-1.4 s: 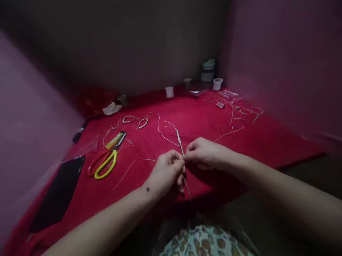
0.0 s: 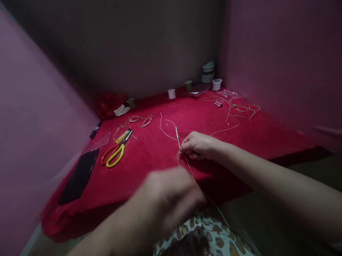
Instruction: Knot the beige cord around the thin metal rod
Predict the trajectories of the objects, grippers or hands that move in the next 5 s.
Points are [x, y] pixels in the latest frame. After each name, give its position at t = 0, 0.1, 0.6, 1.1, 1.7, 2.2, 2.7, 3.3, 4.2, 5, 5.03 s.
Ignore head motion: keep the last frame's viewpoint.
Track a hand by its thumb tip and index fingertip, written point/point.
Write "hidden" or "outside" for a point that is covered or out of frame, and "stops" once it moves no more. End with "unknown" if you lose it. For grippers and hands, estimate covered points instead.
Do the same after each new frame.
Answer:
left hand: [184, 159]/[182, 152] [177, 150]/[177, 149] [179, 152]/[179, 154] [181, 150]/[182, 154] [184, 148]/[178, 153] [185, 152]/[180, 154] [185, 150]/[181, 153] [183, 150]/[179, 153] stops
right hand: [183, 153]/[188, 151] [183, 153]/[188, 151] [183, 152]/[189, 151] [183, 152]/[189, 152] [184, 152]/[189, 152] [189, 153]/[190, 157] [187, 198]/[183, 198] [186, 153]/[183, 148] [184, 151]/[186, 151] stops

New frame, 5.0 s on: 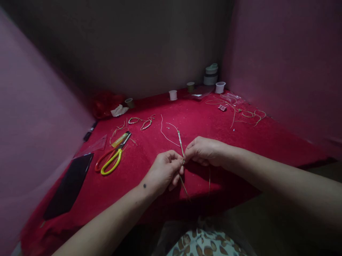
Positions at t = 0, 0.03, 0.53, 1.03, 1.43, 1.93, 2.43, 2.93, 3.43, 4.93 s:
left hand: [186, 160]/[182, 164] [186, 160]/[182, 164] [196, 172]/[197, 176] unknown

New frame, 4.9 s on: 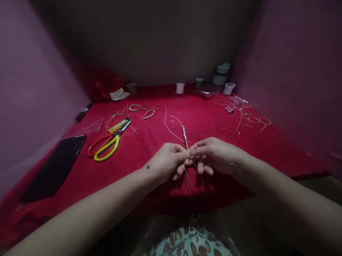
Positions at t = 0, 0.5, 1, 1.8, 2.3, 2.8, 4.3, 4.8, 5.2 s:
left hand: [195, 152]/[190, 161] [192, 153]/[188, 161] [190, 157]/[189, 159] [184, 156]/[184, 161] [197, 166]/[195, 174] [200, 199]/[198, 207] [147, 168]/[143, 171] [189, 151]/[192, 156] [191, 156]/[191, 159]
right hand: [191, 156]/[191, 158] [192, 155]/[195, 157] [192, 157]/[197, 158] [189, 159]/[195, 156] [190, 157]/[195, 155] [191, 155]/[198, 156] [189, 156]/[196, 155] stops

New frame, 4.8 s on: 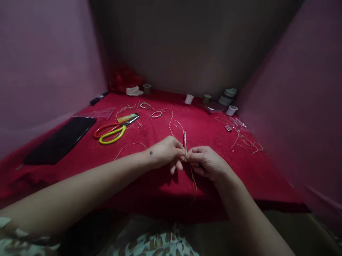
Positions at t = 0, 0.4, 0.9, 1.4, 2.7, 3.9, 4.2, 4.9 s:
right hand: [185, 158]/[190, 161] [184, 156]/[191, 160] [184, 155]/[188, 160] [184, 156]/[189, 161] [186, 158]/[190, 160] [170, 219]/[167, 225] [195, 162]/[195, 155] [187, 160]/[189, 162]

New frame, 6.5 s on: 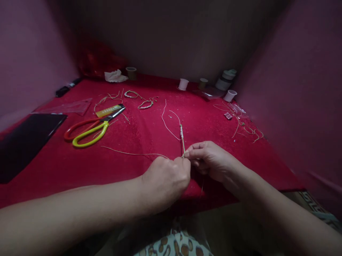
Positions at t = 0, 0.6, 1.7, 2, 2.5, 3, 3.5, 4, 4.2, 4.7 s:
beige cord with braided, beaded section: [184, 154] [187, 154] [187, 154] [186, 155] [189, 154] [185, 157] [188, 158] [189, 159] [187, 157] [184, 158]
left hand: [180, 171]/[182, 171] outside [148, 145]/[149, 148] unknown
right hand: [185, 157]/[191, 159] [187, 158]/[193, 159] [188, 158]/[197, 158] [187, 157]/[197, 159] [187, 157]/[198, 160] [183, 160]/[192, 164] [183, 209]/[177, 215] [197, 164]/[191, 162] [188, 161]/[190, 167] [184, 160]/[195, 162]

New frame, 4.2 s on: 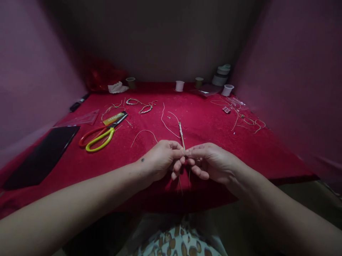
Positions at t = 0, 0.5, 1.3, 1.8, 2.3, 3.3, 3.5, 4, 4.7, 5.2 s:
left hand: [188, 153]/[186, 156] [185, 153]/[183, 157] [180, 154]/[179, 159] [182, 167]/[182, 167] [185, 162]/[185, 156] [186, 152]/[187, 162] [185, 153]/[184, 157] [189, 152]/[186, 159] [186, 153]/[183, 155] [184, 155]/[180, 162]
right hand: [185, 155]/[187, 161] [182, 155]/[192, 155] [183, 155]/[192, 153] [184, 155]/[193, 154] [184, 156]/[195, 155] [182, 156]/[192, 157] [181, 156]/[192, 157] [182, 156]/[191, 157] [181, 156]/[193, 156] [186, 156]/[190, 161]

